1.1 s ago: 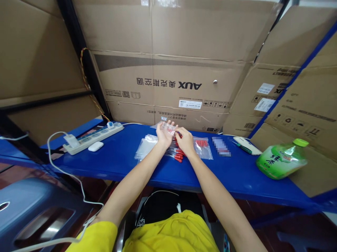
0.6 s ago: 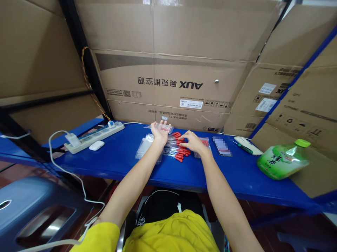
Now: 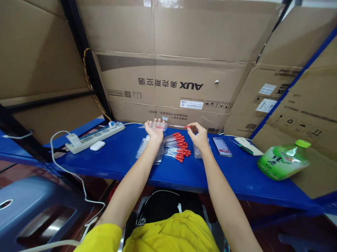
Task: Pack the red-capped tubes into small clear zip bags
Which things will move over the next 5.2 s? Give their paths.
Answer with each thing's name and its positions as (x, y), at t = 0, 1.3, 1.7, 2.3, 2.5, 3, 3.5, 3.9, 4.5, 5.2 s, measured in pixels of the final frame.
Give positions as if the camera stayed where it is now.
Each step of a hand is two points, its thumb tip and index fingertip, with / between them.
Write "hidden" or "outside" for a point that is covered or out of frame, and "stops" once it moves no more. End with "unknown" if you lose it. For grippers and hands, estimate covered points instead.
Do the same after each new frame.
small clear zip bag: (155, 126) (162, 130) (162, 129) (159, 127) (157, 127) (163, 128) (167, 128) (168, 129) (165, 131) (161, 129)
red-capped tube: hidden hidden hidden (175, 138) (179, 130) (171, 129) (170, 130) hidden hidden hidden
left hand: (149, 120)/(151, 121) (161, 125)/(162, 124) (160, 123)/(161, 121) (156, 121)/(157, 121) (154, 121)/(155, 122) (161, 122)/(163, 122) (170, 124)/(171, 124) (170, 125)/(170, 124) (165, 124)/(167, 123) (159, 121)/(162, 119)
right hand: (188, 129)/(187, 128) (182, 138)/(181, 139) (183, 144)/(180, 141) (185, 139)/(182, 138) (188, 129)/(187, 128) (178, 132)/(178, 131) (176, 134)/(178, 136) (177, 135)/(178, 136) (178, 135)/(179, 135) (183, 143)/(182, 143)

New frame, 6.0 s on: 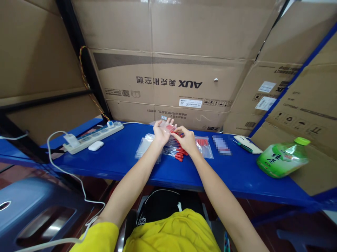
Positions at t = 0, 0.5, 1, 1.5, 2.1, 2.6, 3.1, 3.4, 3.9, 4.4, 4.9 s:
small clear zip bag: (164, 127) (166, 126) (167, 127) (165, 126) (159, 126) (157, 124) (156, 124) (155, 124) (162, 125) (167, 124) (167, 125)
red-capped tube: hidden hidden hidden hidden hidden (175, 148) (178, 138) (177, 128) (168, 128) (169, 126) hidden
left hand: (163, 121)/(165, 118) (168, 124)/(169, 118) (169, 124)/(169, 122) (166, 123)/(169, 118) (156, 121)/(158, 117) (153, 120)/(156, 115) (151, 120)/(155, 113) (150, 119)/(153, 113) (162, 121)/(163, 116) (169, 123)/(172, 116) (169, 125)/(172, 118)
right hand: (173, 133)/(174, 133) (175, 132)/(175, 131) (175, 132)/(173, 131) (176, 133)/(171, 130) (181, 148)/(181, 148) (183, 149)/(185, 152) (186, 141)/(184, 141) (185, 132)/(184, 132) (176, 133)/(174, 132) stops

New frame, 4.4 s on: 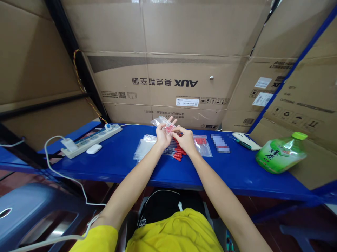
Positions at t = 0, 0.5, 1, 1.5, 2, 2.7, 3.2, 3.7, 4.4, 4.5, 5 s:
small clear zip bag: (164, 125) (165, 126) (167, 127) (175, 124) (181, 133) (176, 135) (177, 136) (175, 135) (176, 136) stops
left hand: (166, 124)/(169, 116) (167, 125)/(169, 118) (164, 123)/(171, 116) (163, 117)/(174, 119) (178, 121)/(177, 123) (180, 124)/(180, 126) (181, 124)/(180, 127) (178, 122)/(177, 125) (180, 125)/(179, 126) stops
right hand: (172, 132)/(171, 132) (173, 131)/(173, 133) (179, 130)/(178, 122) (186, 122)/(186, 124) (189, 121)/(190, 123) (180, 126)/(181, 128) stops

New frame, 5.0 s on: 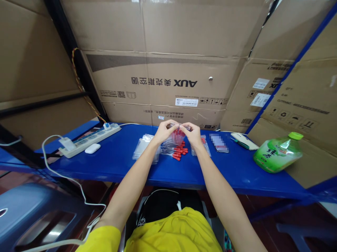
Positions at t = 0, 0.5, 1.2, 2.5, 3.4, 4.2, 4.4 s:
small clear zip bag: (177, 136) (178, 135) (177, 131) (199, 144) (202, 146) stops
small clear zip bag: hidden hidden (149, 148) (149, 148) (157, 147) (179, 133) (174, 130)
left hand: (179, 126)/(178, 126) (180, 126)/(178, 126) (173, 120)/(173, 122) (151, 140)/(145, 134) (148, 138)/(150, 132) (154, 147)/(155, 131) (160, 135)/(159, 126)
right hand: (180, 126)/(180, 127) (181, 126)/(181, 126) (184, 124)/(183, 125) (204, 128)/(202, 126) (165, 139)/(164, 138) (186, 129)/(190, 125) (182, 129)/(184, 123)

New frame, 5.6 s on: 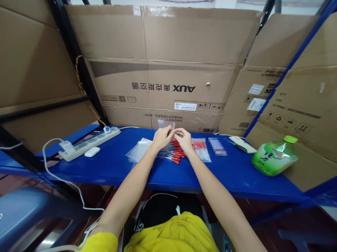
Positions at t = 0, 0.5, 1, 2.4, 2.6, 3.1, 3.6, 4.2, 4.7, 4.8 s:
small clear zip bag: (166, 128) (167, 132) (169, 134) (171, 134) (170, 132) (170, 129) (170, 123) (157, 127) (153, 127) (152, 127)
left hand: (175, 130)/(173, 134) (173, 130)/(171, 136) (174, 132)/(173, 136) (172, 130)/(171, 134) (170, 129)/(169, 132) (179, 135)/(177, 137) (173, 124)/(177, 125) (162, 122)/(163, 121) (157, 123)/(158, 123) (157, 123)/(158, 123)
right hand: (173, 134)/(174, 131) (173, 133)/(173, 132) (175, 133)/(175, 131) (177, 135)/(178, 133) (179, 136)/(173, 133) (178, 136)/(174, 131) (174, 131)/(175, 124) (169, 135)/(167, 134) (174, 148)/(175, 149) (175, 151)/(178, 152)

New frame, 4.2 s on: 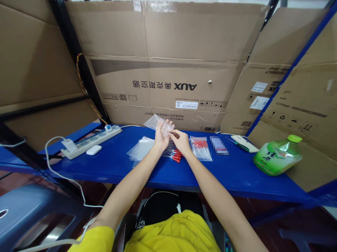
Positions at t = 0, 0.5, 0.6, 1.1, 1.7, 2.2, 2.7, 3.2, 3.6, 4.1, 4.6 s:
small clear zip bag: (158, 125) (154, 126) (153, 126) (153, 127) (152, 127) (158, 127) (162, 127) (153, 128) (148, 127) (148, 126) (159, 127)
red-capped tube: hidden hidden hidden (174, 149) (171, 130) (163, 131) (163, 129) (155, 129) (150, 128) (150, 126) hidden
red-capped tube: hidden hidden hidden hidden hidden hidden hidden hidden (171, 149) (173, 128) (164, 130)
left hand: (163, 121)/(164, 120) (158, 121)/(159, 121) (158, 121)/(159, 121) (155, 121)/(159, 121) (153, 121)/(155, 122) (163, 124)/(165, 121) (167, 125)/(170, 124) (155, 124)/(156, 121) (147, 122)/(148, 121) (148, 121)/(149, 120) (162, 124)/(164, 121)
right hand: (170, 133)/(168, 133) (175, 147)/(176, 147) (176, 150)/(178, 151) (181, 152)/(181, 152) (176, 133)/(179, 133) (169, 136)/(168, 133) (170, 135)/(167, 136) (174, 140)/(174, 140) (179, 152)/(178, 151) (180, 132)/(180, 131) (170, 136)/(167, 133)

